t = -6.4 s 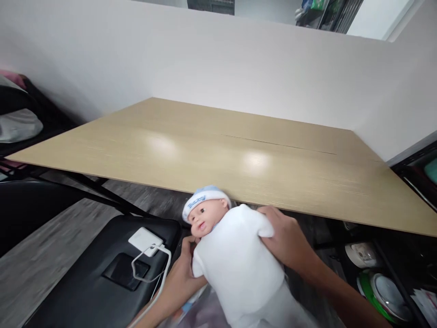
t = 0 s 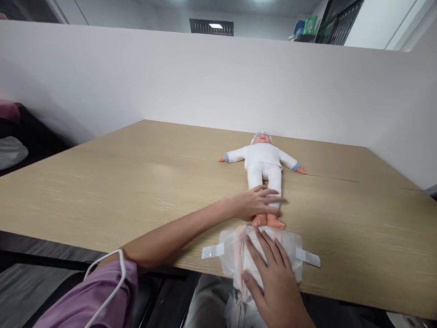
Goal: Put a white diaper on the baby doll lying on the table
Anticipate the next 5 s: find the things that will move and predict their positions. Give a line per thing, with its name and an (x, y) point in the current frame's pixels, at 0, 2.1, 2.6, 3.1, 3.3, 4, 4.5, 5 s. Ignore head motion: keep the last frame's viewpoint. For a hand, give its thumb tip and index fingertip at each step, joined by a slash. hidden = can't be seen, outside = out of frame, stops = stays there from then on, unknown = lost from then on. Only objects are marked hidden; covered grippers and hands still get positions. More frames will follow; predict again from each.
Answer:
white diaper: (254, 270) (257, 194) (257, 194) (257, 194) (258, 196) (262, 167) (262, 181) (264, 185)
left hand: (257, 213)/(278, 216) (246, 195)/(255, 182) (231, 206)/(247, 198) (243, 210)/(246, 199) (244, 207)/(246, 200) (259, 147)/(259, 149) (254, 159)/(252, 164) (280, 172)/(275, 168)
right hand: (247, 271)/(245, 238) (285, 194)/(274, 187) (285, 204)/(275, 202) (282, 207)/(272, 195) (270, 215)/(267, 191) (276, 154)/(275, 160) (278, 167)/(277, 170) (287, 183)/(293, 187)

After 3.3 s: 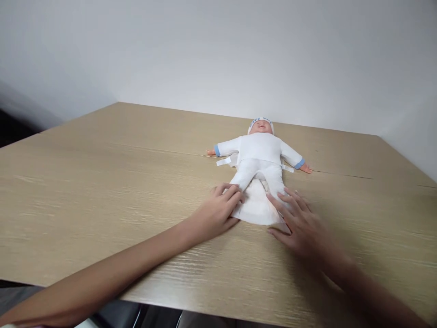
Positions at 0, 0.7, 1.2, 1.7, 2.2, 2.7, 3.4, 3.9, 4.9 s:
white diaper: (257, 201) (262, 164) (262, 181) (264, 186) (262, 188) (263, 189) (257, 183) (258, 185) (260, 185)
left hand: (240, 216)/(243, 206) (258, 140)/(259, 141) (253, 156)/(250, 160) (285, 174)/(279, 166) (281, 180)/(280, 167) (280, 175)/(280, 161) (224, 179)/(217, 180) (244, 162)/(237, 173) (252, 217)/(242, 223)
right hand: (271, 225)/(268, 197) (279, 148)/(278, 155) (282, 166)/(280, 168) (291, 182)/(298, 187) (295, 170)/(299, 179) (281, 179)/(274, 170) (253, 174)/(260, 174) (243, 171)/(256, 172) (263, 217)/(264, 217)

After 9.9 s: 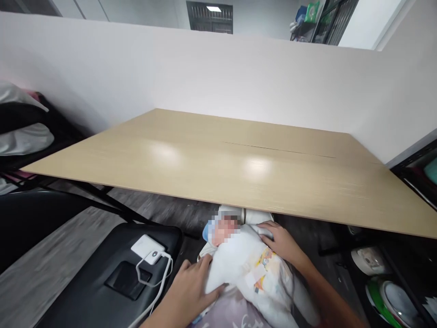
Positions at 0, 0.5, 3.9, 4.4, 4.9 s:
baby doll in white outfit: (249, 266) (248, 266) (243, 257) (242, 258) (242, 261)
left hand: (220, 286)/(215, 268) (268, 268)/(267, 260) (287, 309)/(295, 281) (286, 313)/(297, 284) unknown
right hand: (263, 235)/(256, 228) (272, 235)/(269, 237) (271, 237)/(271, 225) (266, 238)/(270, 219) (250, 233)/(246, 226)

